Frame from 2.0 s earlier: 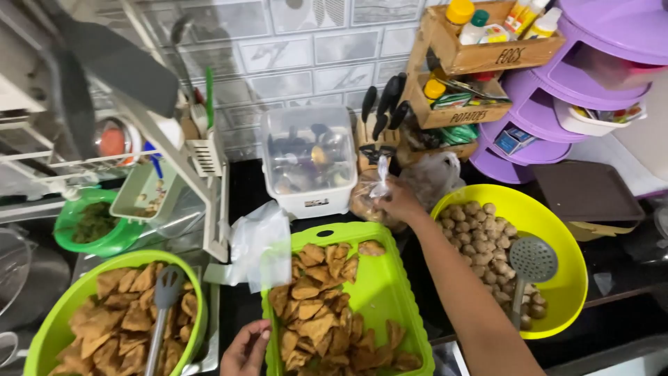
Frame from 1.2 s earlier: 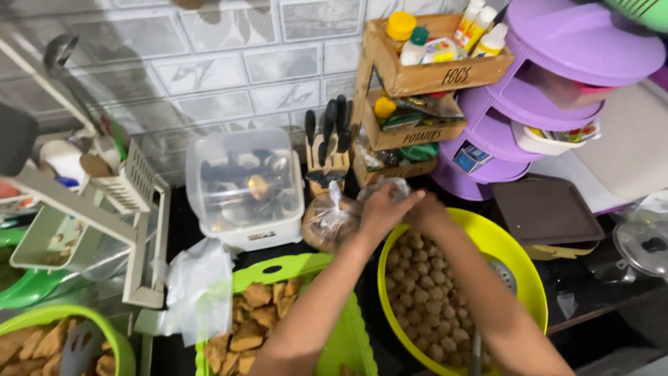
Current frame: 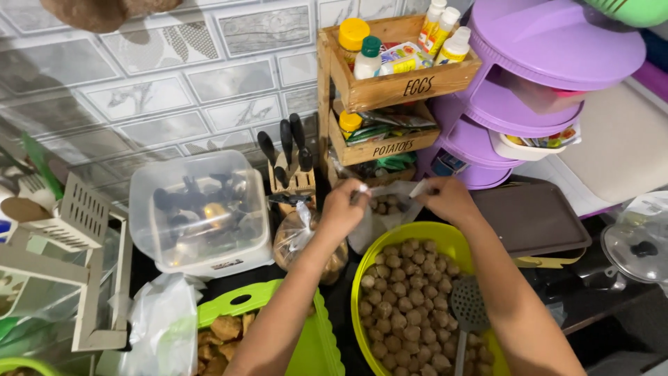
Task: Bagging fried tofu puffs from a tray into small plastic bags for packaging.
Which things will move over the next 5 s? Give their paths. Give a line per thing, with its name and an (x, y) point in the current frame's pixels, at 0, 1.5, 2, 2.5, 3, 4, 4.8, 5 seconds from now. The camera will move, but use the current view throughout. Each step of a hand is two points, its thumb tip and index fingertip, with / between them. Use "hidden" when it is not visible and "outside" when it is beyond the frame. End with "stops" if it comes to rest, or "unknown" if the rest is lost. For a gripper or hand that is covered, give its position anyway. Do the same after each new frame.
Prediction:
small plastic bag of meatballs: (384, 212) (376, 224) (374, 224) stops
left hand: (367, 198)/(368, 194) (394, 212)/(388, 203) (378, 203)/(377, 198) (377, 204)/(375, 203) (343, 211)/(341, 216) (365, 224)/(366, 216) (366, 211)/(371, 197) (369, 203)/(368, 197)
right hand: (418, 199)/(418, 189) (385, 190)/(382, 188) (377, 207)/(376, 208) (385, 207)/(380, 207) (415, 210)/(408, 215) (389, 218)/(386, 209) (392, 214)/(395, 221) (397, 212)/(393, 207)

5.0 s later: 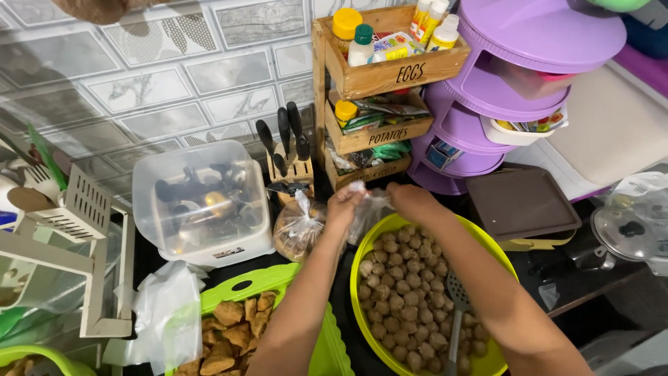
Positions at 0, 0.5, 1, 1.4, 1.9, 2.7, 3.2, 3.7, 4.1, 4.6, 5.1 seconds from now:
left hand: (364, 191)/(363, 185) (359, 185)/(364, 181) (372, 188)/(373, 185) (376, 200)/(369, 185) (377, 200)/(373, 196) (368, 205)/(367, 198) (363, 200)/(366, 197) (364, 196)/(367, 193) (370, 197)/(371, 195) (366, 196)/(363, 199) (362, 196)/(361, 198)
right hand: (392, 199)/(388, 194) (405, 198)/(394, 201) (384, 195)/(383, 198) (380, 200)/(376, 195) (380, 204)/(373, 190) (369, 188)/(366, 187) (364, 194)/(359, 194) (364, 202)/(363, 199) (359, 211)/(364, 202) (362, 206)/(373, 206) (371, 216)/(387, 228)

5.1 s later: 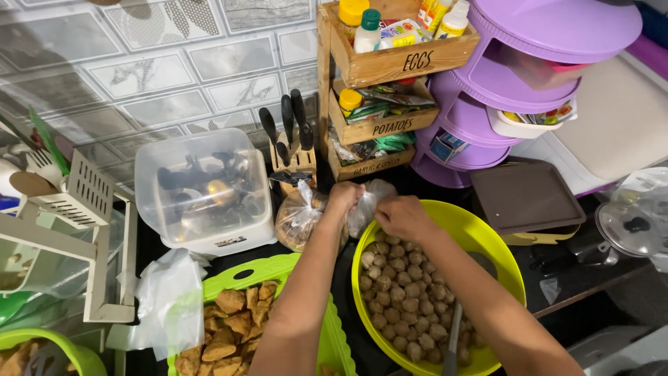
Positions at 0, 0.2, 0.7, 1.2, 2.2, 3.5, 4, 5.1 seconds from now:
thin translucent plastic bag: (170, 299) (170, 299) (170, 299) (170, 299) (107, 336) (241, 318) outside outside
left hand: (364, 190)/(363, 192) (362, 187)/(362, 188) (346, 197)/(351, 186) (198, 314)/(174, 301) (70, 325)/(57, 343) (144, 373)/(155, 341) outside outside
right hand: (373, 211)/(389, 222) (369, 215)/(386, 226) (377, 205)/(376, 178) (289, 269)/(272, 255) (130, 302)/(113, 294) (247, 317)/(249, 316) (235, 358)/(221, 358) outside

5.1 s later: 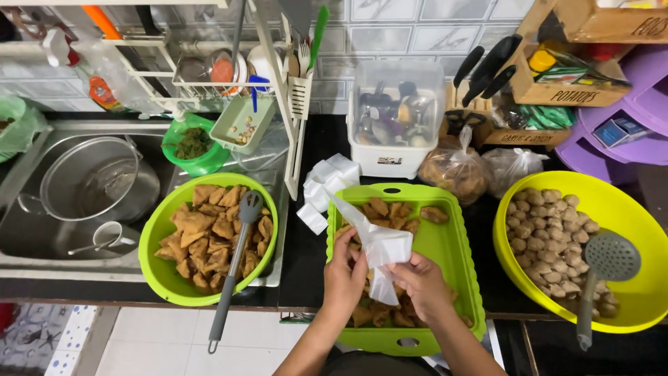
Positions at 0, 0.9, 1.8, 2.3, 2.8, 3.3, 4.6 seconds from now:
thin translucent plastic bag: (381, 251) (384, 250) (374, 254) (372, 207) (356, 232) (339, 220) (324, 263)
left hand: (365, 253)/(355, 230) (330, 257)/(334, 256) (345, 240)/(356, 232) (356, 251)/(364, 251) (332, 242)/(338, 242) (311, 236)/(310, 222) (293, 250)/(301, 246)
right hand: (388, 265)/(387, 253) (443, 259)/(440, 246) (393, 288)/(390, 284) (380, 258)/(382, 241) (396, 154)/(399, 156) (402, 134)/(408, 131) (389, 203)/(420, 192)

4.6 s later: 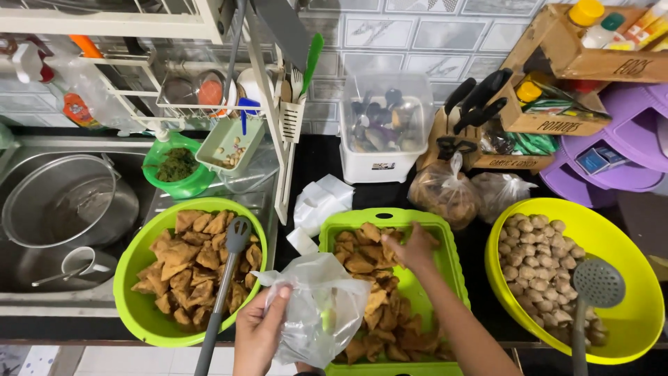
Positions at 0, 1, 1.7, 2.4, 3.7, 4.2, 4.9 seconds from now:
thin translucent plastic bag: (318, 306) (338, 306) (346, 299) (342, 284) (345, 279) (343, 278) (346, 286)
handful of fried tofu puffs: hidden (383, 245) (388, 235) (383, 299) (347, 280) (345, 279) (351, 288)
handful of fried tofu puffs: hidden hidden hidden hidden (396, 261) (409, 265) (388, 250)
left hand: (286, 292)/(294, 286) (315, 288)/(322, 281) (323, 277)/(323, 296) (363, 280)/(377, 278) (306, 247)/(322, 232) (302, 245)/(320, 233) (315, 260)/(329, 246)
right hand: (382, 234)/(412, 221) (370, 244)/(378, 241) (386, 236)/(386, 235) (372, 292)/(377, 270) (391, 265)/(400, 249) (411, 253)/(409, 250) (377, 253)/(384, 246)

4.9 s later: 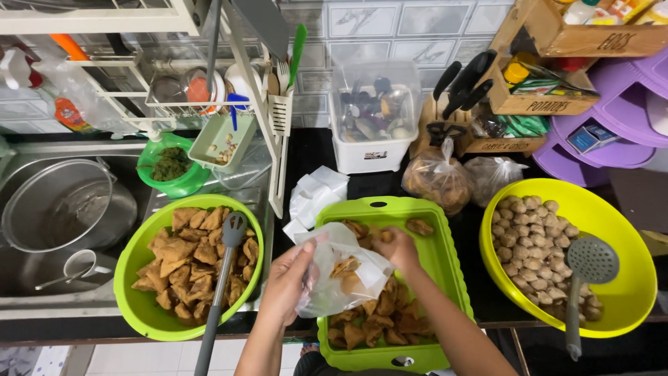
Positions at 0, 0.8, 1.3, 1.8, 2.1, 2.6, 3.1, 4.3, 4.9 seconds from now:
thin translucent plastic bag: (340, 270) (337, 272) (326, 240) (322, 241) (320, 243) (335, 252) (339, 262) stops
handful of fried tofu puffs: (384, 237) (350, 274) hidden hidden hidden hidden hidden hidden hidden
handful of fried tofu puffs: hidden hidden hidden (368, 244) (368, 254) (402, 249) (358, 261) hidden hidden
left hand: (309, 246)/(323, 233) (325, 252)/(340, 260) (271, 217)/(293, 203) (275, 216)/(294, 203) (273, 219)/(293, 204) (296, 221)/(314, 210) (315, 230)/(333, 223) (291, 224)/(308, 215) (298, 229)/(315, 220)
right hand: (373, 240)/(381, 233) (343, 262)/(343, 261) (396, 252)/(390, 240) (346, 272)/(350, 253) (361, 268)/(361, 247) (405, 241)/(395, 236) (352, 247)/(349, 251) (399, 257)/(404, 249) (403, 244)/(404, 235)

